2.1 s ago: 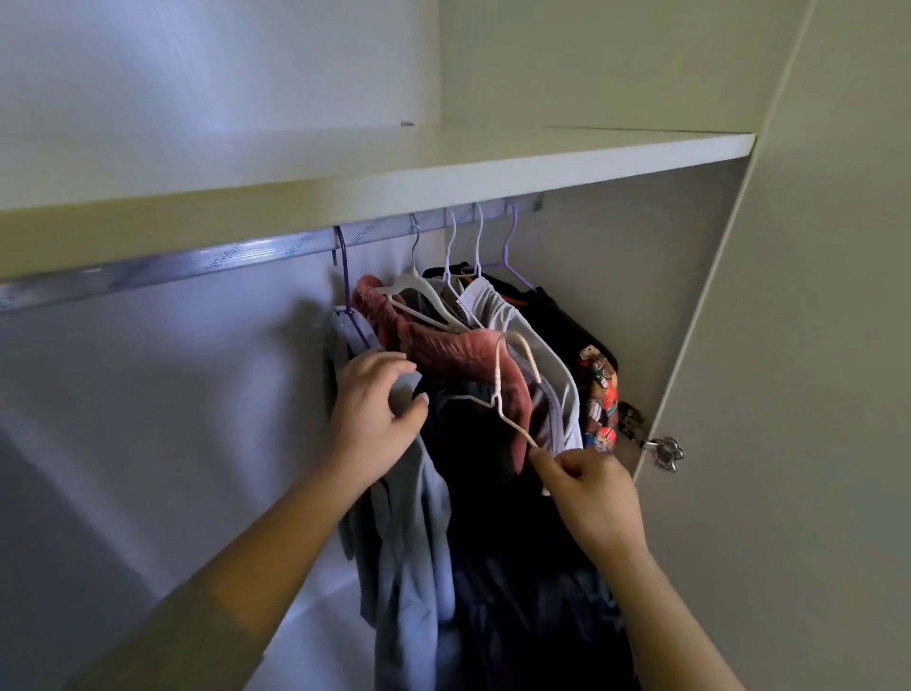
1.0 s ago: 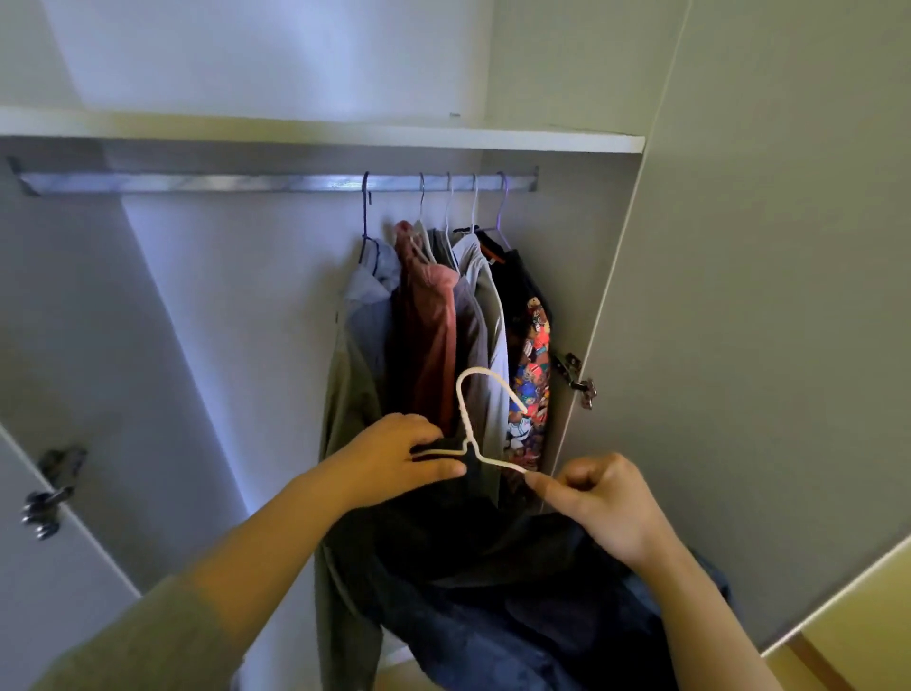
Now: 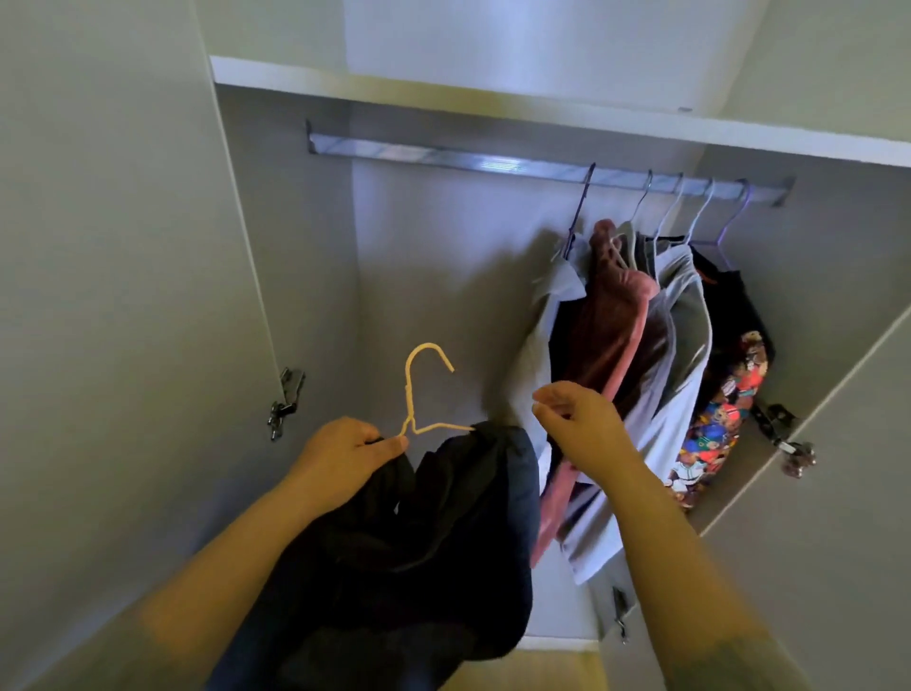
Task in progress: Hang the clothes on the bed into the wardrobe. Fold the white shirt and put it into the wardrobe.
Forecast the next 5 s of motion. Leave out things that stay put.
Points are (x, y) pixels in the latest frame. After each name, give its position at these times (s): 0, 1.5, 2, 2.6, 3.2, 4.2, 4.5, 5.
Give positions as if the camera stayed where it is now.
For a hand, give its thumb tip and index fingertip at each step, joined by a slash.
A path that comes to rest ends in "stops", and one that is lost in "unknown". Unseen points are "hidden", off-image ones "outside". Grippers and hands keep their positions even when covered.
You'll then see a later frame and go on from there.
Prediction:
dark jacket on a peach hanger: (399, 570) (462, 378) (478, 333) (508, 340) (516, 342) (560, 383) stops
left hand: (404, 437)/(356, 457) (462, 255)/(447, 282) (468, 204)/(467, 230) (501, 222)/(497, 241) (517, 238)/(508, 250) (576, 332)/(571, 320) (570, 405)/(565, 390) (297, 608)/(293, 574)
right hand: (538, 407)/(535, 398) (548, 312)/(564, 286) (546, 302)/(556, 280) (555, 300)/(564, 276) (566, 282)/(566, 267) (648, 325)/(639, 310) (646, 380)/(631, 362) (415, 513)/(396, 493)

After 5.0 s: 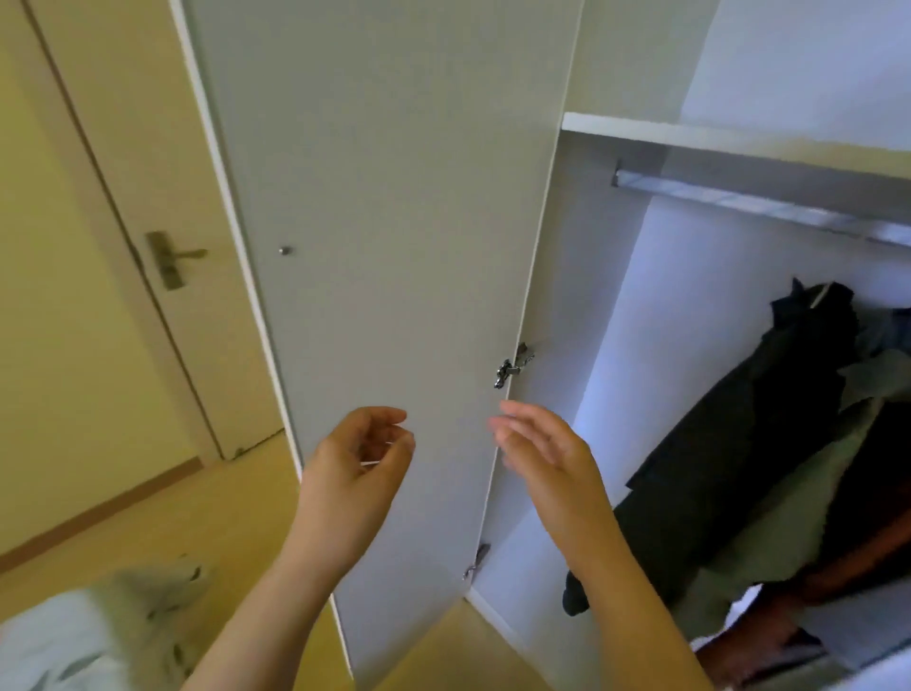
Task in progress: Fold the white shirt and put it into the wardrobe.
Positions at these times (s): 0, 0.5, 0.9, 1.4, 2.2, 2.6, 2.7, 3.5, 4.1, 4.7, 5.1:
left hand: (405, 436)/(410, 415) (155, 483)/(144, 458) outside outside unknown
right hand: (498, 428)/(490, 407) (239, 441)/(221, 419) outside outside outside outside outside outside outside outside unknown

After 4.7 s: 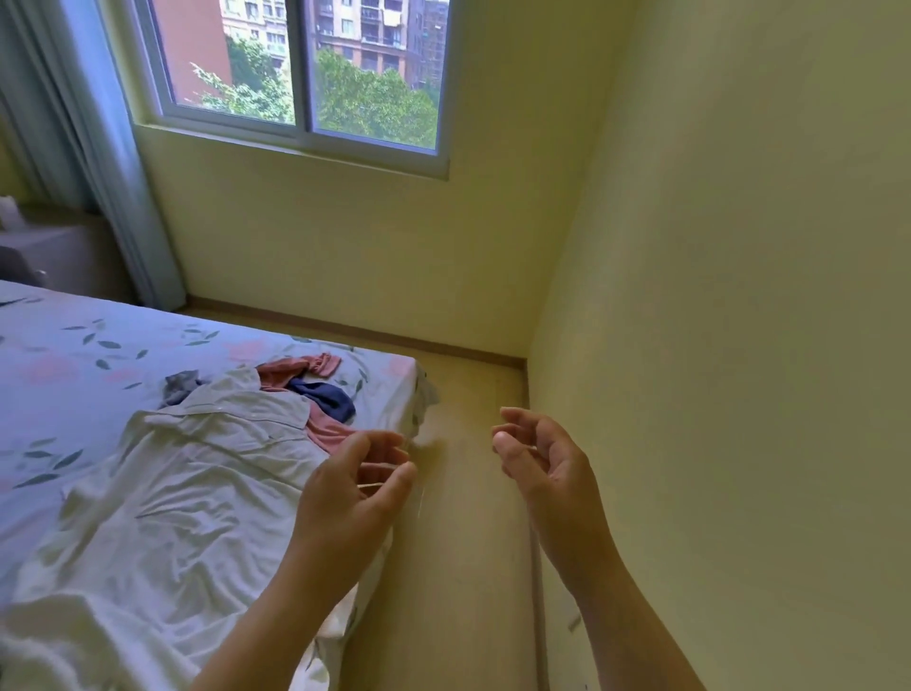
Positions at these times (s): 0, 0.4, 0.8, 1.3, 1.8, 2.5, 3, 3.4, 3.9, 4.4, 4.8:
white button-up shirt: (185, 520) (185, 520) (185, 520) (185, 520) (185, 520) (185, 520) (185, 520) (189, 525) (194, 513) (192, 512) (211, 519)
left hand: (413, 466)/(411, 446) (428, 379)/(424, 364) (379, 342)/(374, 330) (314, 315)/(308, 306) (296, 316)/(291, 308) (258, 369)/(254, 364) (239, 398)/(235, 395) (238, 422)/(233, 422) (226, 411)/(227, 415) (224, 408)/(216, 427) (251, 411)/(247, 415)
right hand: (498, 437)/(499, 414) (486, 337)/(484, 325) (427, 307)/(421, 299) (358, 284)/(351, 277) (321, 277)/(312, 275) (290, 338)/(284, 341) (267, 373)/(263, 371) (254, 399)/(255, 396) (263, 401)/(272, 401) (286, 395)/(295, 389) (262, 387)/(260, 394)

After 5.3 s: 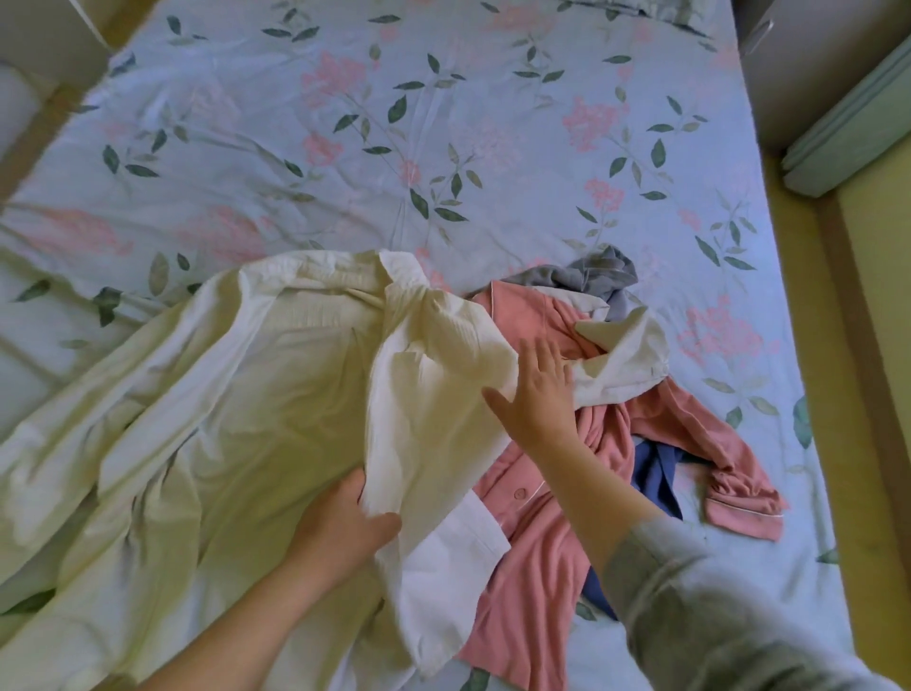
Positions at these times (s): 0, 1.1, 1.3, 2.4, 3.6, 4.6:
white button-up shirt: (285, 449) (269, 442) (271, 445) (414, 451) hidden hidden
left hand: (391, 519)/(388, 501) (363, 427)/(354, 412) (349, 422)/(342, 405) (463, 303)/(479, 228) unknown
right hand: (487, 382)/(530, 335) (436, 381)/(462, 407) (416, 344)/(427, 361) (606, 95)/(622, 162) unknown

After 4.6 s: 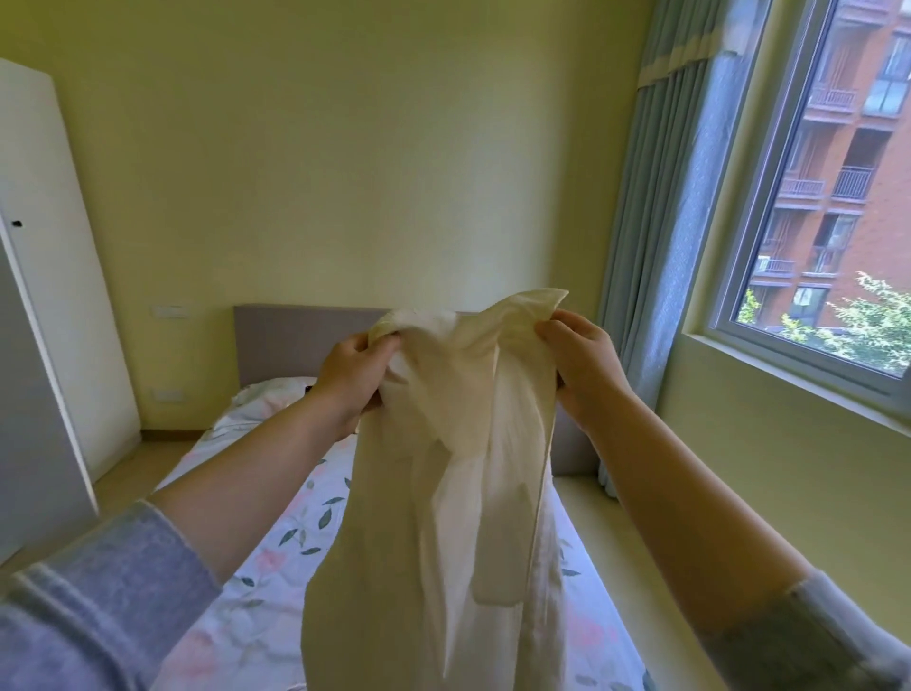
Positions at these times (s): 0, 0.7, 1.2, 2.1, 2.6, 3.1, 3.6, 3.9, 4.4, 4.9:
white button-up shirt: (455, 499) (392, 514) outside outside outside outside outside outside outside outside
left hand: (403, 336)/(408, 348) (284, 378)/(262, 413) (0, 464)/outside outside (483, 650)/(495, 659) (681, 665)/(693, 686) outside outside outside outside
right hand: (538, 334)/(520, 323) (506, 350)/(483, 335) (435, 426)/(410, 404) outside (748, 649)/(744, 651) outside outside outside outside outside

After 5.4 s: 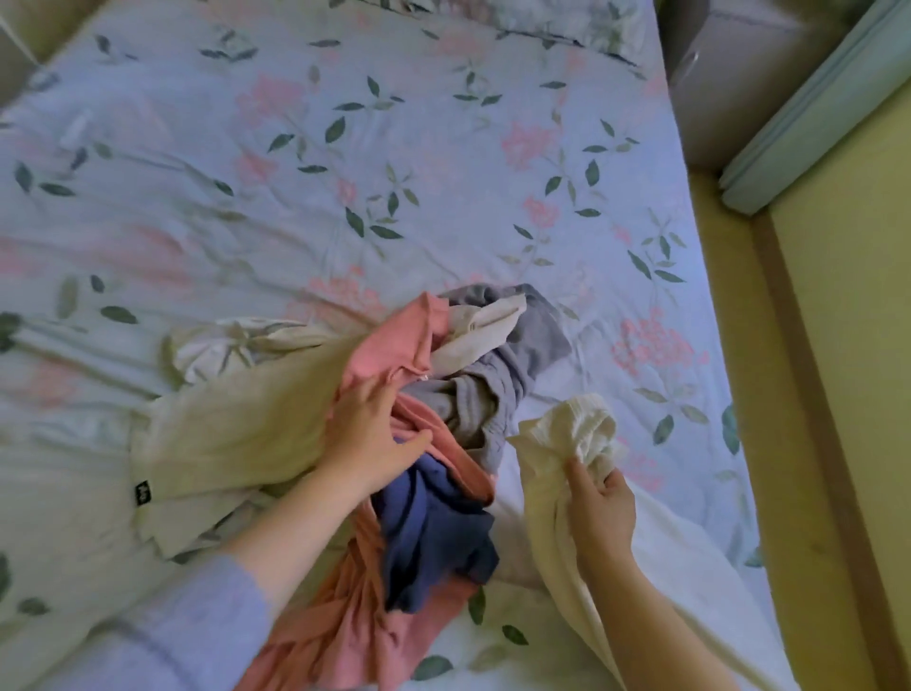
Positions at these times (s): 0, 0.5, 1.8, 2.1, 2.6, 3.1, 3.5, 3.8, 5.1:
white button-up shirt: (626, 556) (627, 545) (572, 611) outside outside outside outside outside hidden
pile of pink, navy, gray and white clothes: (391, 449) (401, 427) (224, 405) stops
left hand: (429, 435)/(398, 375) (476, 457)/(431, 382) (548, 470)/(516, 375) (776, 503)/(766, 477) unknown
right hand: (573, 458)/(571, 460) (587, 461)/(582, 467) (599, 399)/(583, 400) (879, 471)/(749, 443) unknown

